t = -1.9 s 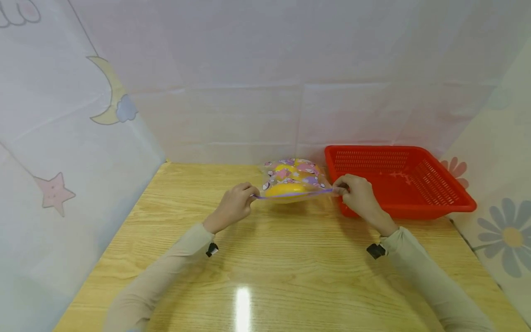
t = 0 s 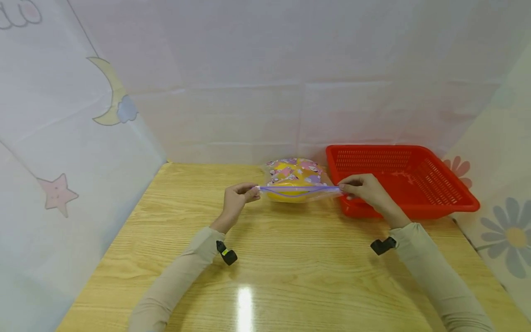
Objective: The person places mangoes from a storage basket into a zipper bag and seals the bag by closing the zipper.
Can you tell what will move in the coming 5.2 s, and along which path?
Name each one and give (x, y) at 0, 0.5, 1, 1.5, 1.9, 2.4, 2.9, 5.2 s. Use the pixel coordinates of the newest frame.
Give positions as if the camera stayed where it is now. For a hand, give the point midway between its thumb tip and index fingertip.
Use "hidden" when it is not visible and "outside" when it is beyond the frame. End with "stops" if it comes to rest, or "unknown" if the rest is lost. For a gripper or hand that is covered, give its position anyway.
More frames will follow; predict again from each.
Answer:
right hand: (346, 187) (344, 185) (333, 182) (318, 184) (311, 183) (296, 184) (286, 186) (271, 188)

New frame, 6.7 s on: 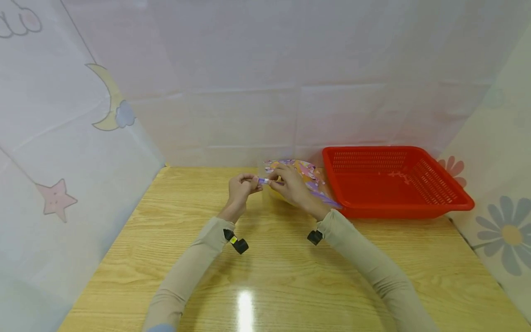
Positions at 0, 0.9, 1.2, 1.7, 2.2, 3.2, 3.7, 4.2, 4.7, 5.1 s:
left hand: (263, 178) (262, 179) (264, 178) (262, 178) (263, 177) (264, 177) (262, 178) (258, 178) (254, 176) (250, 177)
right hand: (273, 183) (280, 185) (281, 186) (276, 182) (277, 186) (279, 188) (278, 189) (279, 189) (282, 189) (286, 189)

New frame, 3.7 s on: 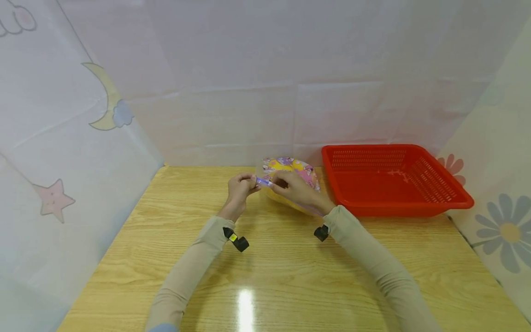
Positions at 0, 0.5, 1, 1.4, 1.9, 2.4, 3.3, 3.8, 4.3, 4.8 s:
left hand: (261, 177) (257, 177) (253, 176) (249, 176) (247, 177) (247, 179) stops
right hand: (277, 188) (278, 188) (281, 188) (285, 188) (290, 189) (296, 190) (305, 189) (310, 189) (317, 188) (325, 188)

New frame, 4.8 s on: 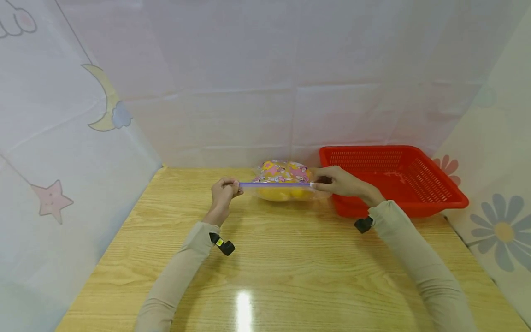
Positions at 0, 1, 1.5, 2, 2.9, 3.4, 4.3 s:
patterned clear zipper bag of mangoes: (284, 182) (284, 182) (284, 182) (283, 183) (284, 186) (284, 191) (285, 195)
left hand: (243, 182) (243, 184) (242, 185) (244, 189) (243, 204) (244, 215) (244, 225)
right hand: (322, 189) (333, 190) (333, 195) unknown

